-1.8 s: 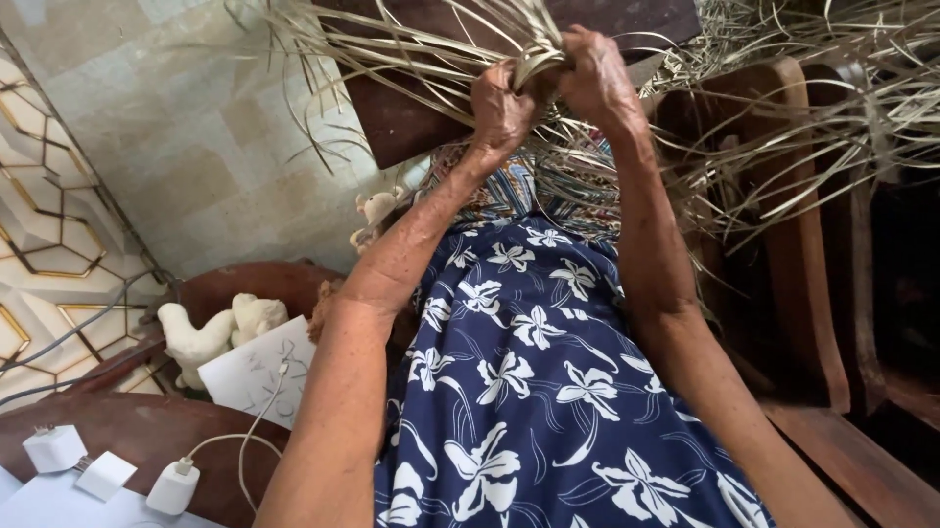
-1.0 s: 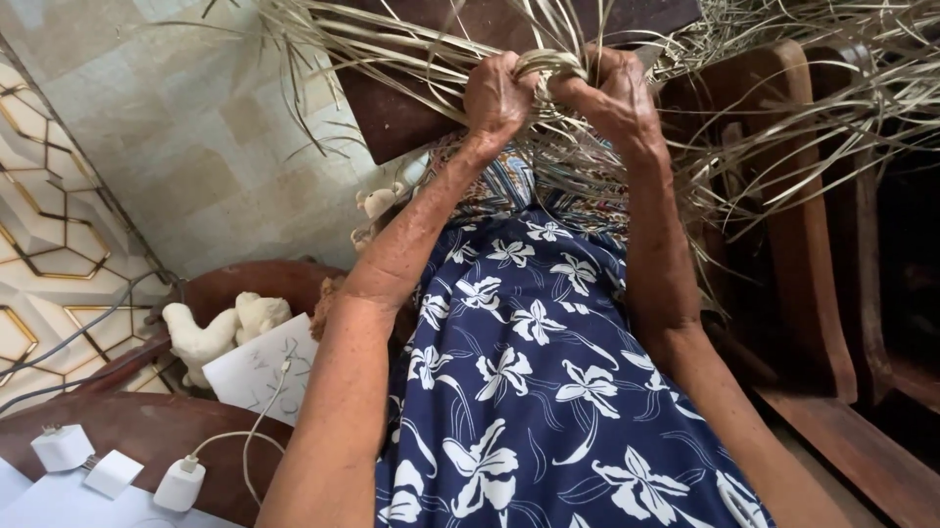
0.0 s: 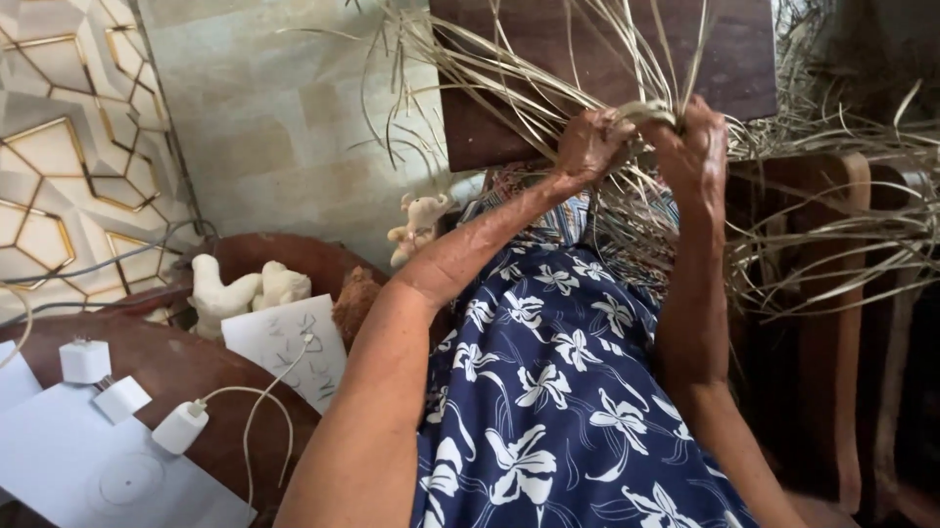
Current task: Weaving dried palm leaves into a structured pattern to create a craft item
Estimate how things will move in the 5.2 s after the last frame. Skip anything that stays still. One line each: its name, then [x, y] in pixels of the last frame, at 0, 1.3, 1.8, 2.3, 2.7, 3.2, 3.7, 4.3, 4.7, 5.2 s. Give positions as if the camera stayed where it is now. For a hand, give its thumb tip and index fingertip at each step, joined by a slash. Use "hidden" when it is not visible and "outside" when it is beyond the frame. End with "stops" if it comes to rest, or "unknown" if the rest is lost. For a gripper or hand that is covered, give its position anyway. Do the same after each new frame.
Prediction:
woven palm leaf piece: [645, 114] [612, 125] [605, 140] [602, 132] [616, 132] [622, 141] [625, 146] [630, 147] [629, 148] [621, 138]
left hand: [637, 131]/[630, 128] [585, 49]/[604, 48] unknown
right hand: [652, 118]/[650, 135] [641, 209]/[637, 194] [635, 216]/[637, 206] [627, 202]/[633, 194] [624, 216]/[646, 187] [692, 232]/[704, 203] outside [884, 329]/[877, 305] [876, 311]/[877, 304] [821, 276]/[819, 290]

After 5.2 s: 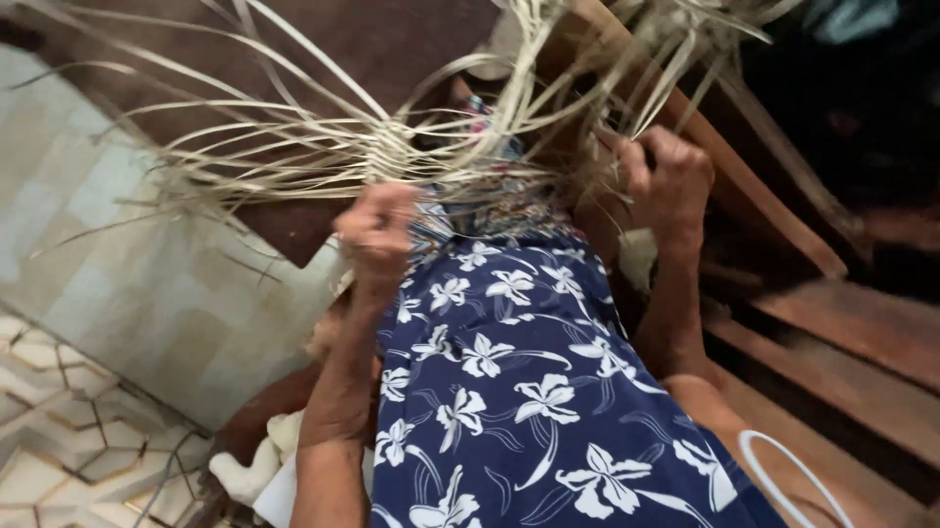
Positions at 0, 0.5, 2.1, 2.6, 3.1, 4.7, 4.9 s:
single dried palm strip: [651, 110] [483, 199] [377, 218] [202, 254] [389, 118] [357, 151] [353, 157]
left hand: [405, 193]/[419, 200] [466, 215]/[482, 214] [341, 302]/[333, 288] unknown
right hand: [623, 145]/[633, 156] [457, 232]/[476, 237] [432, 142]/[450, 161] [580, 18]/[583, 44] [456, 110]/[459, 98] [376, 140]/[382, 152] [348, 154]/[358, 157]

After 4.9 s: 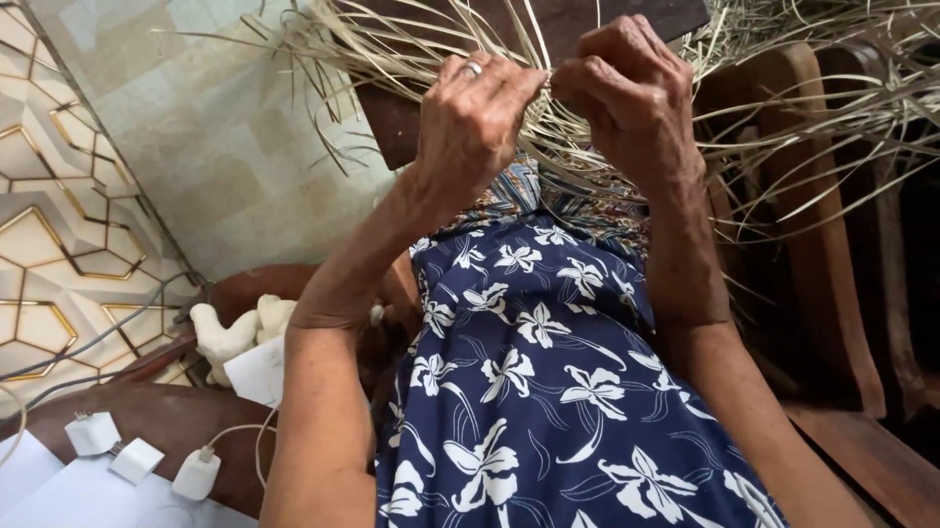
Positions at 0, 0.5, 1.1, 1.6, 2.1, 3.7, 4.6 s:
single dried palm strip: [549, 75] [537, 80] [581, 82] [655, 53] [599, 77] [591, 72] [591, 66]
left hand: [530, 83]/[539, 67] [499, 68]/[506, 77] [200, 72]/[224, 80] [327, 83]/[299, 93] [591, 90]/[595, 87] [564, 102]/[540, 64] [261, 127]/[220, 94]
right hand: [552, 68]/[561, 76] [556, 74]/[564, 91] [707, 77]/[710, 95] [715, 58]/[723, 65] [605, 84]/[618, 90] [625, 67]/[624, 77] [617, 82]/[618, 96]

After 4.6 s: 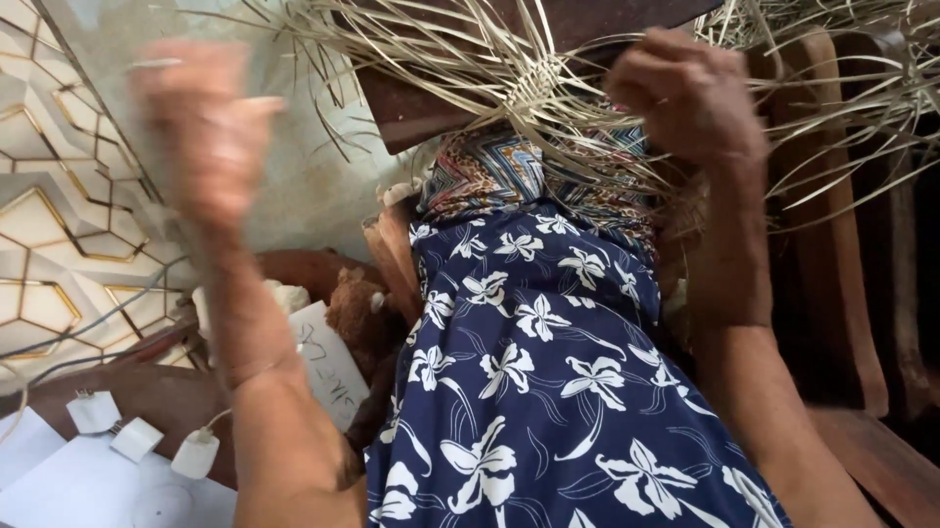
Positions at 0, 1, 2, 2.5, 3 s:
woven palm leaf piece: [535, 85] [533, 80] [530, 81] [510, 52] [497, 33]
single dried palm strip: [590, 48] [523, 73] [525, 70] [548, 17] hidden
left hand: [250, 107]/[207, 73] [500, 99]/[490, 119] [502, 88]/[500, 113] [475, 57]/[483, 75] [466, 43]/[467, 61]
right hand: [617, 66]/[618, 81] [558, 30]/[569, 42] [553, 44]/[561, 47] outside/[611, 7] unknown

